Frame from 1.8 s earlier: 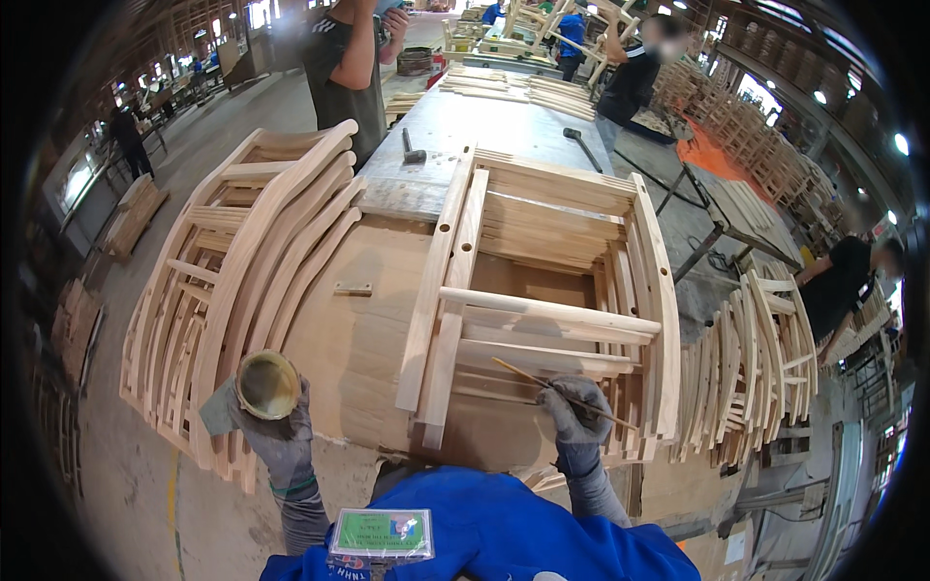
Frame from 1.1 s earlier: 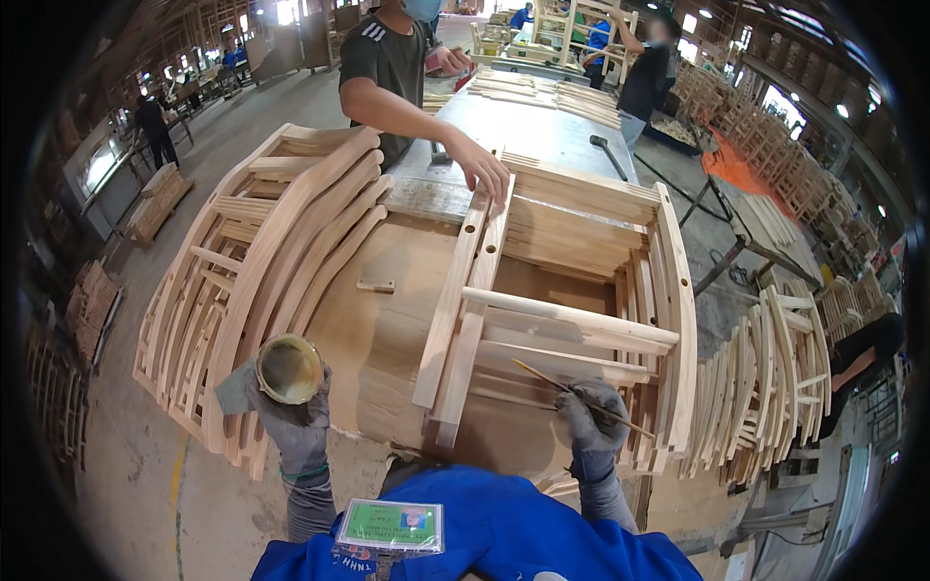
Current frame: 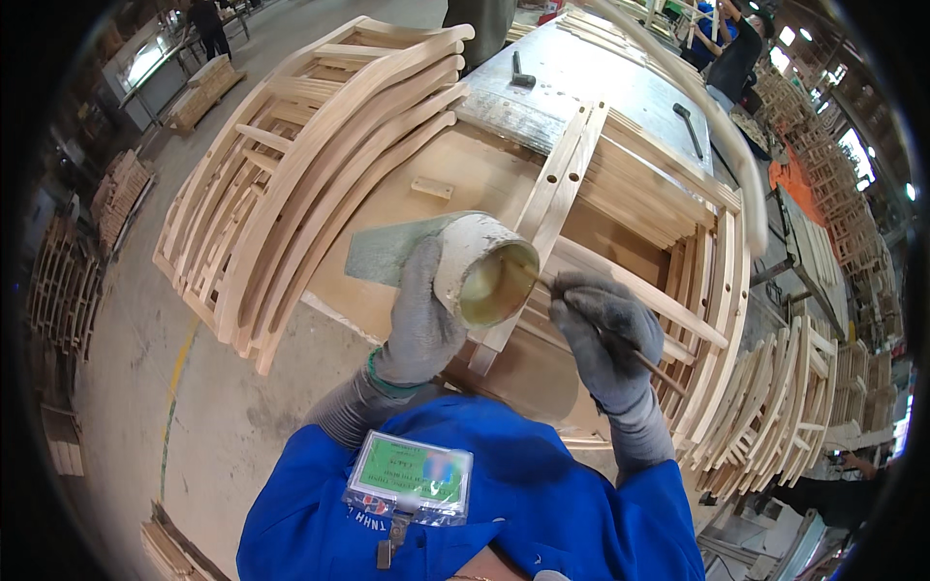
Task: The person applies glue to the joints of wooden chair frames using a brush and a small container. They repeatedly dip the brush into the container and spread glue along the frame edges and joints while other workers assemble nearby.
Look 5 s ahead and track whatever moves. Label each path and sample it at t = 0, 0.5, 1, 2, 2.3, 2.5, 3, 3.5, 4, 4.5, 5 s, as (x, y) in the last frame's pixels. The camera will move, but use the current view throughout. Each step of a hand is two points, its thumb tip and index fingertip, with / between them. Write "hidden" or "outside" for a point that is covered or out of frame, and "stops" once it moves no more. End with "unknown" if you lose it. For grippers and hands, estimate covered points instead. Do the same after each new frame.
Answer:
small round glue cup: (487, 272) (472, 219) (485, 209) (418, 197) (437, 191) (484, 193) (623, 236) (639, 259) (604, 253) (605, 249) (652, 262)
thin wooden glue brush: (603, 331) (533, 320) (531, 268) (614, 157) (619, 155) (617, 167) (684, 331) (737, 317) (769, 289) (772, 277) (745, 308)
grey-green sandpaper sheet: (389, 251) (382, 234) (412, 201) (360, 184) (373, 177) (416, 178) (544, 232) (582, 237) (558, 227) (560, 222) (601, 226)
left hand: (418, 248)/(460, 230) (436, 239)/(442, 200) (431, 204)/(458, 189) (376, 186)/(405, 178) (394, 175)/(427, 167) (439, 178)/(474, 168) (572, 217)/(596, 206) (608, 244)/(622, 227) (574, 231)/(598, 217) (574, 233)/(595, 216) (636, 265)/(641, 233)
right hand: (553, 319)/(576, 303) (549, 360)/(563, 347) (543, 289)/(560, 273) (595, 154)/(604, 163) (602, 154)/(606, 157) (634, 173)/(637, 167) (682, 359)/(707, 343) (763, 338)/(765, 335) (773, 281)/(771, 286) (762, 275)/(761, 278) (763, 307)/(769, 298)

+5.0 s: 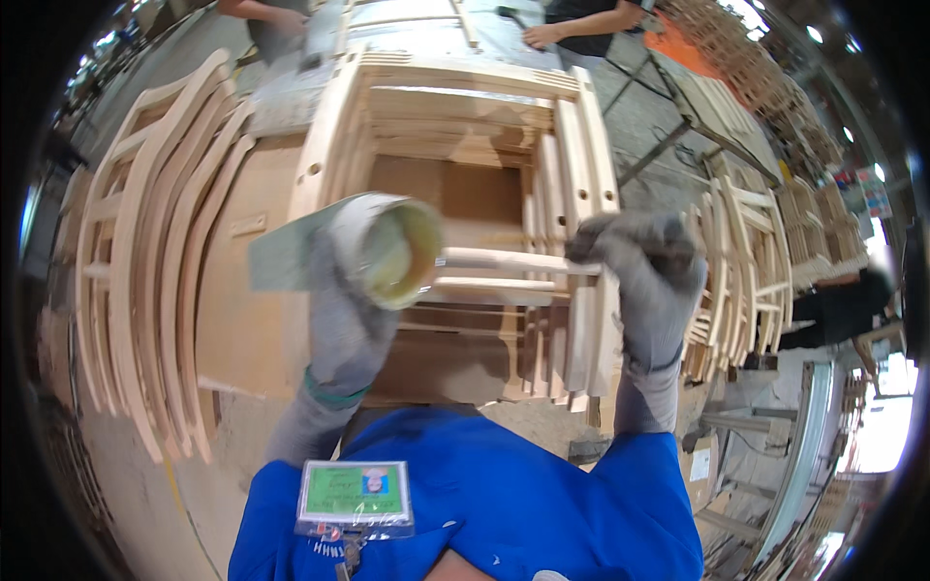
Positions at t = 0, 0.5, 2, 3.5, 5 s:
small round glue cup: (388, 250) (338, 258) (236, 222) (215, 232) (223, 214)
thin wooden glue brush: (567, 257) (483, 338) (621, 71) (625, 82) (344, 14)
grey-green sandpaper sheet: (286, 253) (234, 302) (183, 239) (150, 262) (173, 257)
left hand: (367, 264)/(352, 224) (257, 265)/(303, 214) (207, 225)/(222, 202) (176, 251)/(199, 206) (188, 244)/(199, 213)
right hand: (600, 246)/(612, 224) (437, 336)/(448, 313) (621, 55)/(625, 65) (613, 87)/(610, 81) (353, 2)/(355, 4)

